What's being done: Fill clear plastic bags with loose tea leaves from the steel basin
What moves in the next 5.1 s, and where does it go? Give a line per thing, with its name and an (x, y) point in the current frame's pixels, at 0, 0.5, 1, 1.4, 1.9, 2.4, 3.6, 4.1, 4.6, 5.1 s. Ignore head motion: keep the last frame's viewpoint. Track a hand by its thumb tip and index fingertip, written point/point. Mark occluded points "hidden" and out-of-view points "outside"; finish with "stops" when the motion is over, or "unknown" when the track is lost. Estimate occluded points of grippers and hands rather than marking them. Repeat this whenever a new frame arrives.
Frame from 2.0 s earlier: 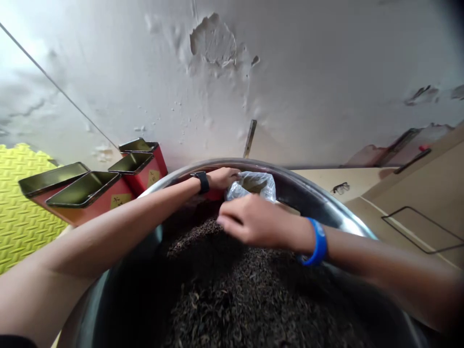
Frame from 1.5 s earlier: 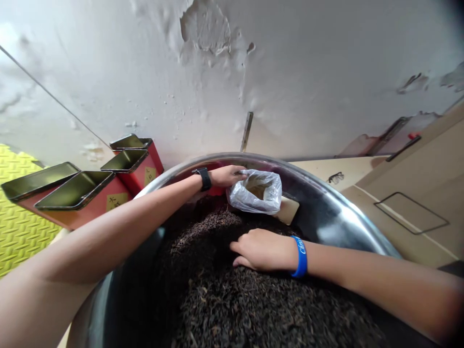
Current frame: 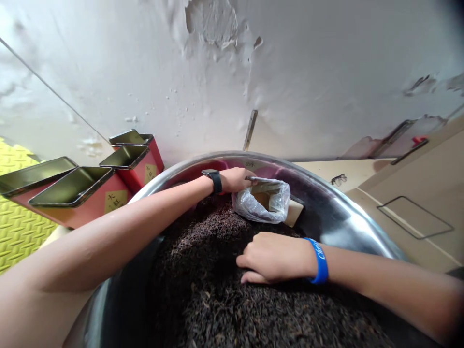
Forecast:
tea tin lined with a clear plastic bag: (262, 200) (259, 204) (263, 201) (263, 200) (262, 206) (252, 190) (254, 196) (263, 207) stops
left hand: (255, 184)/(257, 185) (256, 185)/(257, 187) (255, 184)/(256, 187) (256, 184)/(257, 187) (256, 185)/(256, 188) (293, 221)/(284, 223) (282, 228)/(297, 228) (275, 220)/(275, 219) (296, 340)/(308, 284) (293, 279)/(304, 276)
right hand: (243, 283)/(249, 268) (258, 200)/(260, 204) (243, 291)/(235, 260) (239, 253)/(248, 247) (260, 191)/(257, 189) (269, 189)/(257, 187) (266, 192)/(254, 189) (267, 192)/(251, 189) (270, 192)/(252, 189) (271, 194)/(252, 191)

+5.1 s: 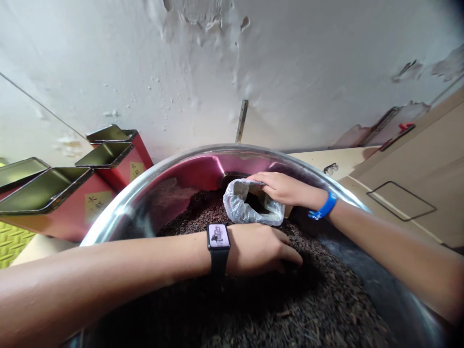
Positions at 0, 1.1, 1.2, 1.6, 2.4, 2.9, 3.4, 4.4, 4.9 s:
tea tin lined with a clear plastic bag: (254, 202) (258, 195) (257, 194) (255, 190) (254, 191) (253, 191) (253, 193) (253, 196) (249, 195)
left hand: (289, 271)/(300, 267) (252, 191)/(250, 193) (247, 180)/(245, 184) (236, 196)/(230, 200) (227, 203)/(228, 203) (224, 202)/(225, 204) (285, 245)/(280, 239) (255, 198)/(256, 199) (284, 270)/(283, 247)
right hand: (264, 186)/(244, 184) (262, 174)/(252, 174) stops

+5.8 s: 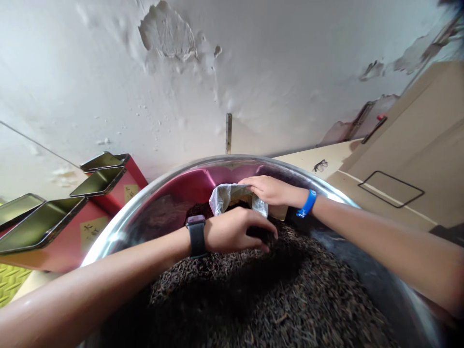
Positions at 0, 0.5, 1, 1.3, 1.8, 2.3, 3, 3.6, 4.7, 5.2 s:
left hand: (268, 249)/(278, 238) (245, 214)/(252, 210) (248, 212)/(253, 208) (252, 215)/(251, 213) (261, 226)/(263, 224) (270, 268)/(269, 271) (274, 237)/(276, 237) (276, 241)/(273, 242) (268, 237)/(272, 241) (264, 221)/(267, 215)

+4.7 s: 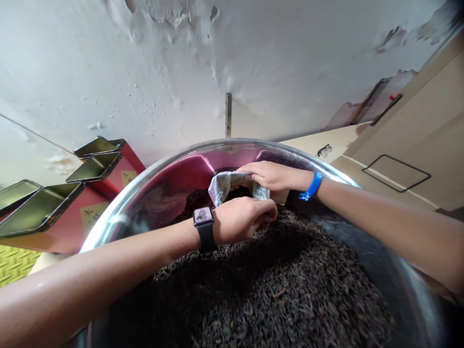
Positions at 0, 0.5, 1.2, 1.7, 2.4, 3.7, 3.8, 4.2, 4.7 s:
left hand: (269, 220)/(273, 223) (264, 204)/(268, 199) (262, 273)/(272, 251) (260, 210)/(263, 208) (248, 194)/(256, 193) (217, 155)/(219, 155) (213, 177)/(212, 177) unknown

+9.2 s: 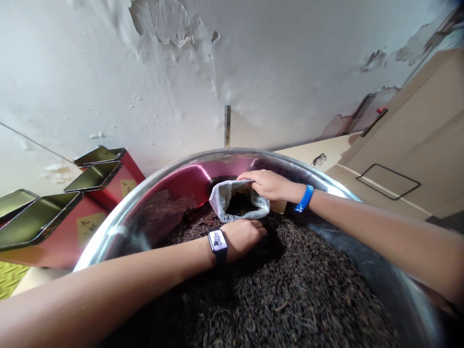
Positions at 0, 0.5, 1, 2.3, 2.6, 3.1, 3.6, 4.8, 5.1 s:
left hand: (259, 238)/(260, 243) (256, 241)/(271, 231) (251, 198)/(259, 197) (245, 195)/(253, 194) (248, 197)/(252, 195) (243, 197)/(253, 186) (245, 196)/(254, 194) (247, 186)/(253, 185) (246, 189)/(258, 187)

